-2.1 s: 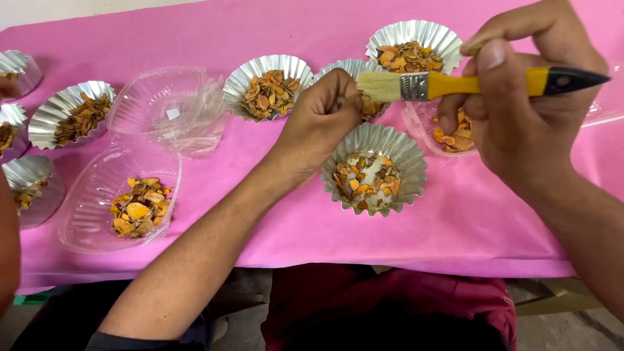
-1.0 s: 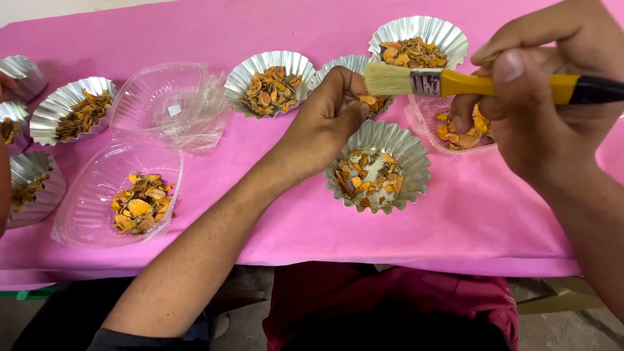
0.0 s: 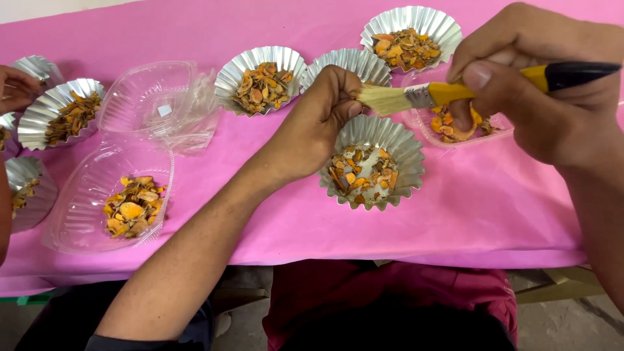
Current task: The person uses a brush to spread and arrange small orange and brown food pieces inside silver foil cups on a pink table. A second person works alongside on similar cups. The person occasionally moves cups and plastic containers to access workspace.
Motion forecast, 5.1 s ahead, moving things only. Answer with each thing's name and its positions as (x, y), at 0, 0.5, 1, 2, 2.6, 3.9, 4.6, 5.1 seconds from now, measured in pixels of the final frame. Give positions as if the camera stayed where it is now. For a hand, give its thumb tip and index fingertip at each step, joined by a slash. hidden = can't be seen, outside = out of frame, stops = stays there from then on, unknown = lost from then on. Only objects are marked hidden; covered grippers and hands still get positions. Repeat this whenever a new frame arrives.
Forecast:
yellow-handled paintbrush: (478, 88) (493, 88) outside (420, 61) (417, 65) (477, 44) (510, 29) (480, 88)
dried orange food slice: hidden hidden hidden hidden hidden hidden (368, 120) (366, 78)
left hand: (354, 104)/(362, 101) (359, 104)/(367, 103) (437, 88)/(461, 90) (353, 90)/(387, 55) (368, 79)/(363, 89) (358, 183)/(335, 183) (358, 124)/(349, 131) (362, 80)/(364, 84)
right hand: (469, 64)/(455, 76) (480, 65)/(469, 75) (610, 8)/(592, 20) (390, 67)/(389, 65) (380, 59)/(393, 83) (460, 18)/(464, 34) outside/(503, 21) (500, 68)/(484, 75)

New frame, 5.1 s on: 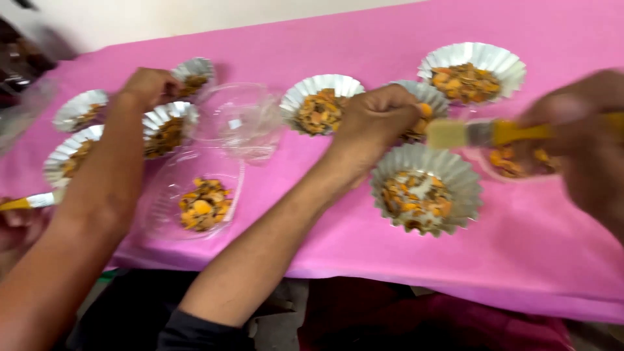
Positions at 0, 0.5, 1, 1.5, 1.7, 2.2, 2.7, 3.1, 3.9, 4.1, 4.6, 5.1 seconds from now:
yellow-handled paintbrush: (541, 130) (553, 108) (541, 118) (526, 145) (548, 112) (537, 118) (531, 143) (524, 143) (568, 120) (613, 85) (489, 103) (472, 110)
dried orange food slice: (424, 111) (431, 111) (431, 110) (430, 108) (437, 117) (436, 115) (436, 113) (438, 114) (443, 117) (445, 118) (452, 113) (439, 128)
left hand: (419, 113)/(422, 117) (427, 116)/(417, 126) (422, 110)/(424, 119) (427, 108)/(422, 122) (429, 117)/(421, 130) (425, 115)/(417, 131) (426, 112)/(428, 127) (432, 118)/(422, 136) (435, 118)/(438, 128) (437, 117)/(440, 129) (444, 117)/(450, 125) (435, 133)/(444, 132)
right hand: (565, 113)/(546, 118) (551, 123)/(541, 106) (573, 80)/(523, 108) (542, 114)/(501, 142) (543, 91)/(531, 117) (571, 93)/(522, 107) (538, 107)/(500, 143) (544, 125)/(506, 128) (604, 83)/(537, 114) outside/(589, 78) (453, 120)/(455, 110) (475, 132)/(452, 132)

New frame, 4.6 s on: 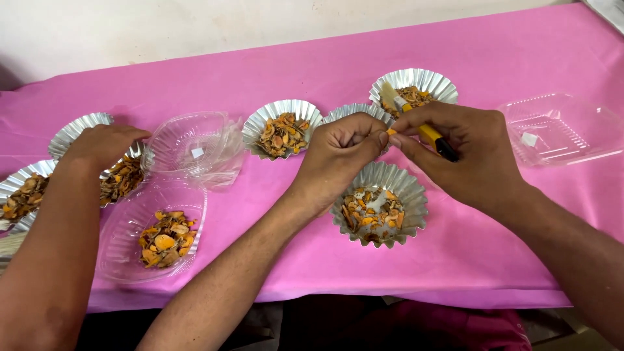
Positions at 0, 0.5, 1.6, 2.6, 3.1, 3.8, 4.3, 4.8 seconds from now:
yellow-handled paintbrush: (419, 123) (406, 129) (477, 117) (480, 108) (482, 105) (436, 105) (622, 176) outside
dried orange food slice: (391, 133) (383, 146) (373, 126) (380, 133) (393, 129) (411, 123) hidden hidden
left hand: (386, 137)/(392, 143) (381, 150)/(388, 149) (365, 128)/(371, 135) (375, 130)/(375, 140) (377, 134)/(376, 141) (378, 133)/(369, 152) (334, 137)/(319, 164) (335, 137)/(326, 156)
right hand: (393, 139)/(393, 130) (412, 148)/(393, 150) (490, 83)/(478, 119) (485, 73)/(466, 99) (484, 71)/(466, 99) (410, 136)/(411, 121) (577, 185)/(535, 143) unknown

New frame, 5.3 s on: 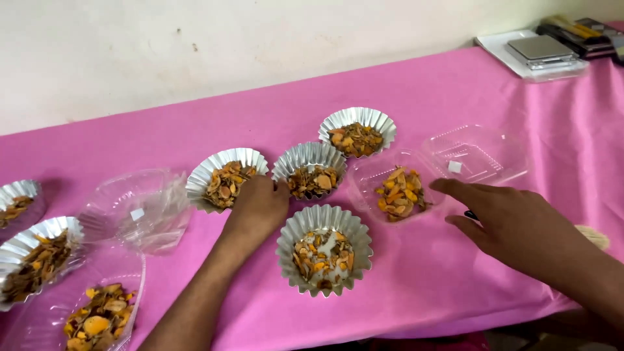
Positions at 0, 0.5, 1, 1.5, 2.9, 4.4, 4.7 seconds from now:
yellow-handled paintbrush: (536, 229) (538, 268) (443, 112) (462, 114) (485, 129) (433, 288) (420, 294)
clear rectangular clamshell container: (434, 174) (452, 199) stops
fluted silver foil cup: (357, 133) (357, 133) (359, 132) (390, 131) (380, 139) stops
fluted silver foil cup: (309, 171) (309, 169) (310, 170) (320, 150) stops
left hand: (286, 180)/(282, 211) (279, 178)/(267, 207) (290, 185)/(288, 209) (301, 164)/(296, 176) (303, 225)/(301, 235) (315, 259)/(307, 276) (321, 256)/(315, 284)
right hand: (452, 222)/(433, 187) (458, 252)/(446, 229) (401, 119)/(421, 128) (432, 132)/(438, 134) (463, 64)/(429, 93) (430, 231)/(424, 278) (412, 237)/(403, 280)

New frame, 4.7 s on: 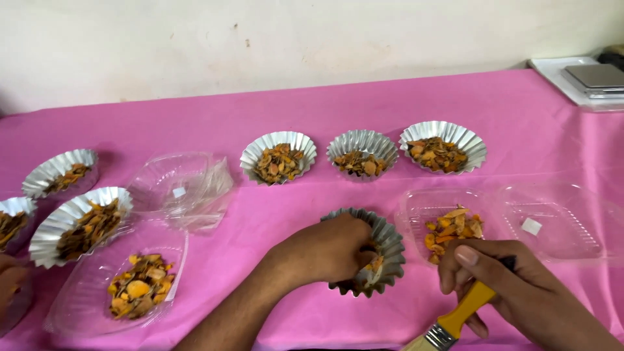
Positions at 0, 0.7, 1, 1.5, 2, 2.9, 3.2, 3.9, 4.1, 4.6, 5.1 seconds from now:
yellow-handled paintbrush: (465, 309) (481, 287) (498, 222) (421, 172) (447, 170) (430, 187) (418, 194) (427, 184) (440, 181) (420, 195) (431, 188)
dried orange-brown food slice: hidden hidden hidden hidden (346, 229) (351, 205) (350, 205) (348, 205) stops
left hand: (362, 256)/(353, 283) (371, 239)/(363, 252) (355, 229)/(348, 234) (331, 257)/(317, 256) (343, 230)/(337, 246) (344, 209)/(340, 221) (340, 213)/(327, 217) (341, 219)/(333, 221) (339, 218)/(329, 219) (341, 216)/(330, 218) (343, 220)/(336, 220)
right hand: (462, 249)/(446, 293) (505, 256)/(483, 270) (508, 204)/(505, 212) (407, 172)/(407, 176) (446, 158)/(438, 162) (431, 173)/(424, 178) (424, 184)/(416, 183) (434, 174)/(425, 175) (433, 166)/(425, 176) (422, 178)/(417, 184) (433, 173)/(425, 179)

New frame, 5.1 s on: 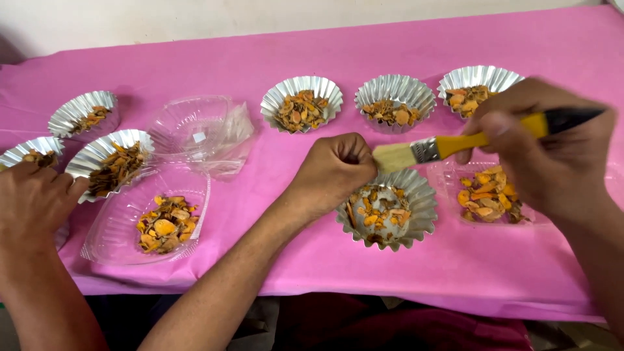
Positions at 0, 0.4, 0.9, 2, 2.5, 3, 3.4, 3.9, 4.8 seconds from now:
yellow-handled paintbrush: (483, 138) (486, 135) (485, 142) (481, 142) (484, 139) (500, 127) (411, 131) (426, 131) (462, 151)
dried orange-brown food slice: (377, 163) (376, 165) (379, 170) (384, 163) (384, 161) (383, 159) (382, 156) (403, 162) (371, 140)
left hand: (370, 175)/(363, 174) (367, 178)/(360, 182) (365, 183)/(358, 187) (366, 179)/(363, 180) (370, 175)/(366, 176) (368, 173)/(363, 174) (372, 165)/(366, 174) (392, 168)/(386, 182) (362, 153)/(357, 159)
right hand: (489, 120)/(475, 128) (492, 115)/(479, 125) (488, 117)/(476, 123) (483, 121)/(469, 131) (495, 118)/(481, 128) (493, 108)/(477, 125) (396, 181)/(395, 159) (413, 153)/(410, 160) (470, 132)/(457, 149)

